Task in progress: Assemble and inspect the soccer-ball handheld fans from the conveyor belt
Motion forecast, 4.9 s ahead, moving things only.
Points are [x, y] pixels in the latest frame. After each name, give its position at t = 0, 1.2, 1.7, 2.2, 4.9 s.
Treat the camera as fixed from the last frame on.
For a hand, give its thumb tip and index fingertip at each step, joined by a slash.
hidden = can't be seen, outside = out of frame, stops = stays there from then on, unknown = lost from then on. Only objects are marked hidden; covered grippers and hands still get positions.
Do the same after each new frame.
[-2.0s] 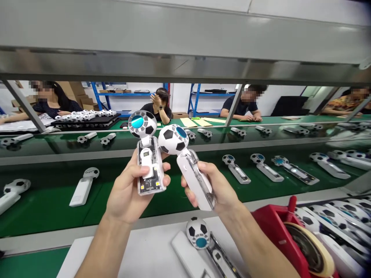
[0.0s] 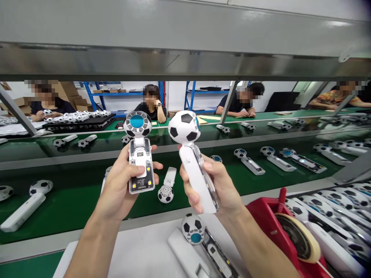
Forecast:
soccer-ball handheld fan: [140, 153] hidden [114, 149] [138, 153] hidden
soccer-ball handheld fan: [194, 162] hidden hidden outside outside
soccer-ball handheld fan: [168, 185] [168, 185] [168, 185] [194, 183] hidden

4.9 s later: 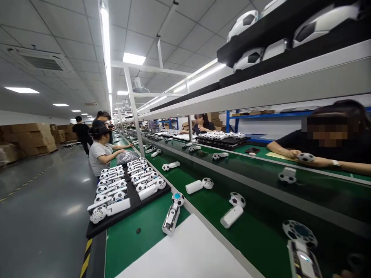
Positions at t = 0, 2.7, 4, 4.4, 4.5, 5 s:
soccer-ball handheld fan: hidden [305, 184] [293, 188] [265, 191] [266, 192] [290, 208]

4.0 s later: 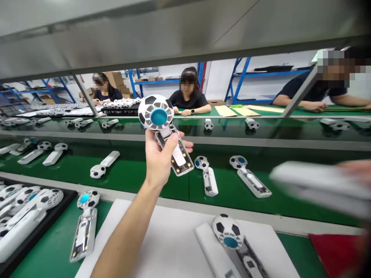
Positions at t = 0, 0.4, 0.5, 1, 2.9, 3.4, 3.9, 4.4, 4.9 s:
soccer-ball handheld fan: [167, 136] [148, 151] [150, 151] [170, 153] [178, 166] [189, 171] stops
soccer-ball handheld fan: hidden [254, 154] [207, 164] [246, 180] stops
soccer-ball handheld fan: [206, 176] [206, 176] [206, 176] [206, 176] [256, 182] [273, 154] [289, 135] [323, 129] [304, 130]
soccer-ball handheld fan: [133, 169] [133, 169] [133, 169] [133, 169] [133, 169] [252, 178] [247, 186] [262, 194] hidden
left hand: [181, 133]/[168, 131] [168, 137]/[156, 141] [172, 138]/[161, 141] [189, 142]/[183, 151] [182, 165]/[176, 156] [224, 185]/[215, 173] [215, 194]/[210, 175] [224, 191]/[222, 184] [226, 172]/[213, 141]

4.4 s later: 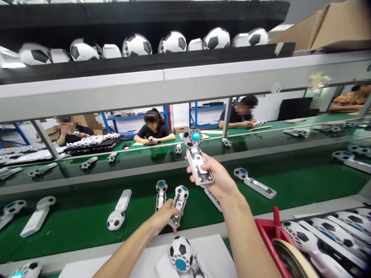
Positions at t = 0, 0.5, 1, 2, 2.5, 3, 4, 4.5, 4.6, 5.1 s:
soccer-ball handheld fan: [198, 158] [189, 160] [160, 175] [158, 176] [164, 187] [170, 193] [180, 203] stops
soccer-ball handheld fan: [178, 207] [124, 184] [67, 186] [88, 186] [102, 200] [72, 196] [118, 204] stops
soccer-ball handheld fan: [38, 215] [38, 215] [38, 215] [38, 215] [38, 215] [72, 209] [94, 205] [107, 181] [105, 178] [107, 174]
soccer-ball handheld fan: [119, 210] [119, 210] [119, 210] [119, 210] [119, 210] [119, 210] [172, 201] [174, 188] [171, 182] [163, 185]
left hand: [179, 213]/[179, 207] [155, 196]/[151, 172] [126, 200]/[116, 165] [125, 191]/[132, 177] [127, 188]/[130, 187] [105, 185]/[97, 189] [101, 204]/[92, 202] [106, 184]/[112, 180] [105, 183]/[111, 177] [107, 182]/[112, 171]
right hand: [199, 167]/[191, 156] [189, 172]/[182, 157] [156, 189]/[157, 168] [152, 190]/[156, 165] [152, 185]/[154, 177] unknown

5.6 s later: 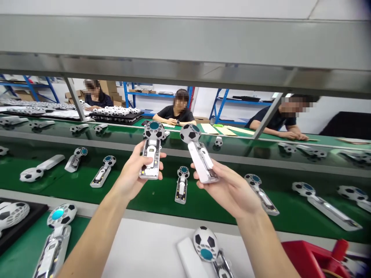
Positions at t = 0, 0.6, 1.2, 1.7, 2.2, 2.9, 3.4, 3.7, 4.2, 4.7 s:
soccer-ball handheld fan: [151, 151] [148, 146] [137, 146] [147, 148] [151, 150] [164, 156] [169, 163] [173, 162] stops
soccer-ball handheld fan: [198, 153] [164, 181] [161, 181] [172, 177] [193, 167] [209, 165] [214, 165] [214, 165] [217, 162] [213, 163]
left hand: [155, 157]/[152, 140] [175, 167]/[166, 156] [171, 172]/[160, 159] [156, 150]/[157, 142] [158, 160]/[152, 140] [161, 169]/[173, 153] [169, 181]/[180, 157] [180, 186]/[174, 151] [184, 185]/[174, 150] [182, 174]/[175, 151]
right hand: [212, 163]/[199, 155] [164, 212]/[157, 185] [159, 213]/[153, 190] [176, 190]/[167, 178] [195, 188]/[185, 165] [209, 175]/[199, 162] [207, 183]/[201, 156] [205, 184]/[205, 153] [205, 181]/[211, 145] [205, 176]/[205, 148]

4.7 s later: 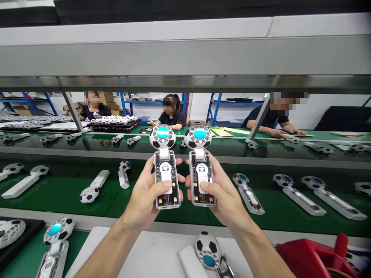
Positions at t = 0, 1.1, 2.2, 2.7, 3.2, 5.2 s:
soccer-ball handheld fan: [166, 168] [163, 173] [130, 172] [148, 170] [153, 185] hidden
soccer-ball handheld fan: [201, 166] [196, 172] [219, 189] [252, 167] [220, 192] hidden
soccer-ball handheld fan: [94, 186] [94, 186] [94, 186] [94, 186] [94, 186] [198, 182]
soccer-ball handheld fan: [124, 175] [124, 175] [124, 175] [124, 175] [124, 175] [210, 170]
left hand: [175, 178]/[169, 156] [168, 166]/[166, 166] [150, 164]/[141, 165] [158, 172]/[152, 168] [156, 181]/[146, 168] [194, 192]/[179, 164]
right hand: [199, 179]/[198, 151] [196, 173]/[194, 158] [214, 170]/[207, 167] [226, 165]/[231, 163] [211, 179]/[216, 173] [210, 187]/[202, 150]

